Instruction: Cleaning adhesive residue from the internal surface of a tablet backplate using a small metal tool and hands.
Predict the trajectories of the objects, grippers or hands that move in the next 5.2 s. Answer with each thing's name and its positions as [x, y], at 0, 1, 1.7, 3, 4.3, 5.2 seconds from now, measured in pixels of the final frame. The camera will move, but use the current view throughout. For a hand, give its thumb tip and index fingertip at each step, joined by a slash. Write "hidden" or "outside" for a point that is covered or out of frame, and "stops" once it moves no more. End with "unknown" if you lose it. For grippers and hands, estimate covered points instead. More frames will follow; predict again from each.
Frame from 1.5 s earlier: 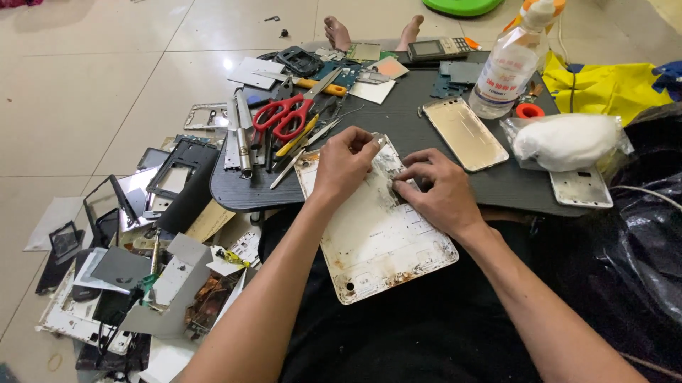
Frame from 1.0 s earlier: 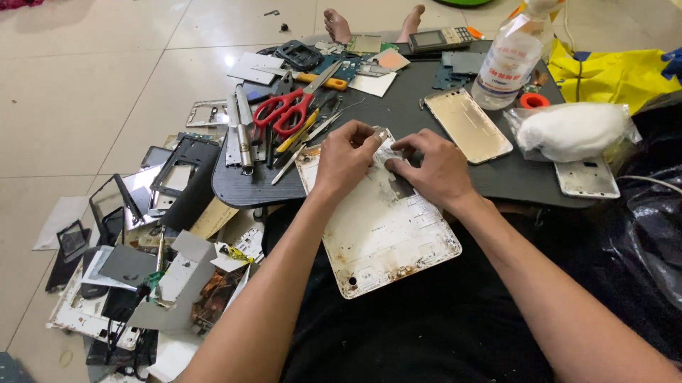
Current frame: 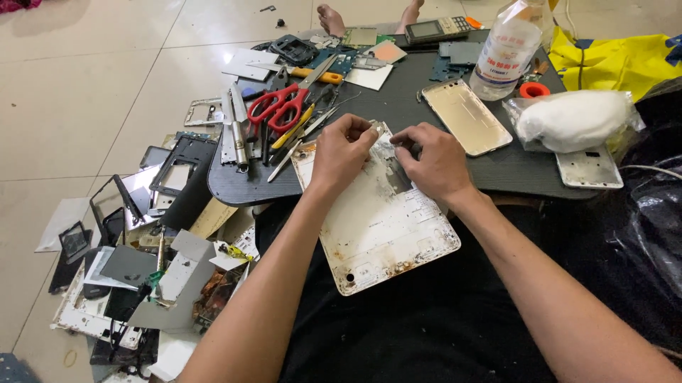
small metal scraper blade: [377, 128] [377, 126] [379, 125] [383, 150] stops
left hand: [374, 135]/[371, 130] [374, 131]/[371, 127] [373, 131]/[371, 128] [377, 151]/[377, 150] stops

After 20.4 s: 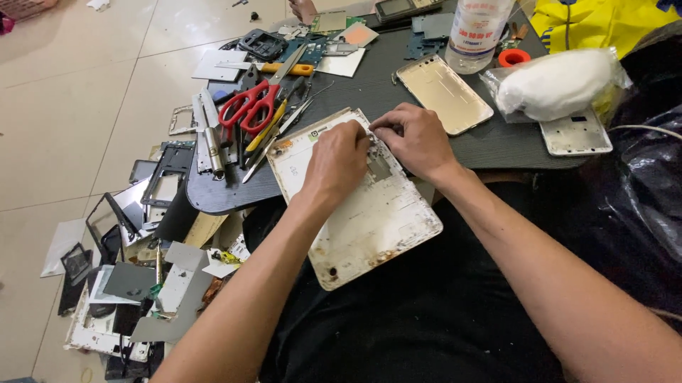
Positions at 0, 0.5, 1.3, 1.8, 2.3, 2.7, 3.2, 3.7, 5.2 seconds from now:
small metal scraper blade: [371, 139] [372, 140] [375, 140] [375, 142] [376, 143] [373, 145] [369, 147] [368, 142] [354, 123]
left hand: [362, 141]/[364, 143] [366, 144]/[367, 146] [368, 142]/[369, 144] [367, 144]/[368, 146] [368, 145]/[370, 147] [366, 148]/[368, 147] [360, 150]/[364, 151] [361, 147]/[364, 147] [351, 128]/[353, 129]
right hand: [379, 132]/[372, 128] [379, 130]/[372, 127] [379, 131]/[372, 126] [379, 131]/[373, 127] [379, 132]/[373, 127] [379, 131]/[372, 128] [378, 132]/[373, 127] [380, 130]/[373, 128] [383, 150]/[387, 150]

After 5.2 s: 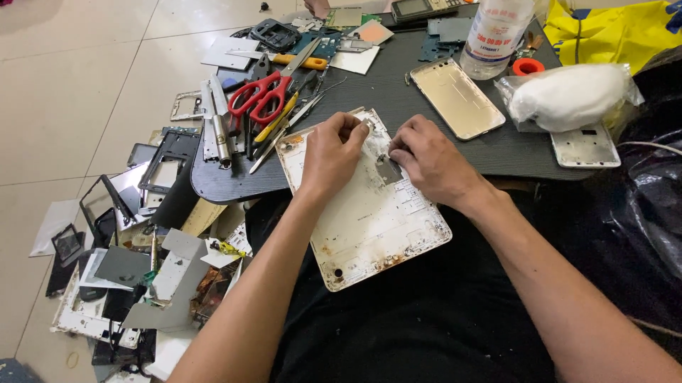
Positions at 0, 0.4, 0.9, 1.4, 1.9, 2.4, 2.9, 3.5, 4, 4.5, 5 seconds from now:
small metal scraper blade: [367, 123] [368, 124] [369, 130] [375, 130] [366, 122] [370, 124] [378, 130] [378, 129] [373, 123] [381, 131] [384, 131]
left hand: [363, 129]/[364, 130] [365, 128]/[364, 131] [368, 133]/[368, 137] [372, 136]/[373, 135] [363, 130]/[363, 126] [365, 133]/[367, 127] [371, 138]/[372, 131] [371, 139]/[371, 130] [366, 133]/[367, 124] [376, 139]/[374, 133] [377, 136]/[378, 131]
right hand: [393, 153]/[397, 153] [413, 152]/[411, 153] [299, 257]/[288, 257] [253, 279]/[266, 286] [361, 162]/[364, 161] [384, 139]/[395, 140] [379, 136]/[392, 127] [387, 133]/[389, 123] [390, 131]/[391, 136] stops

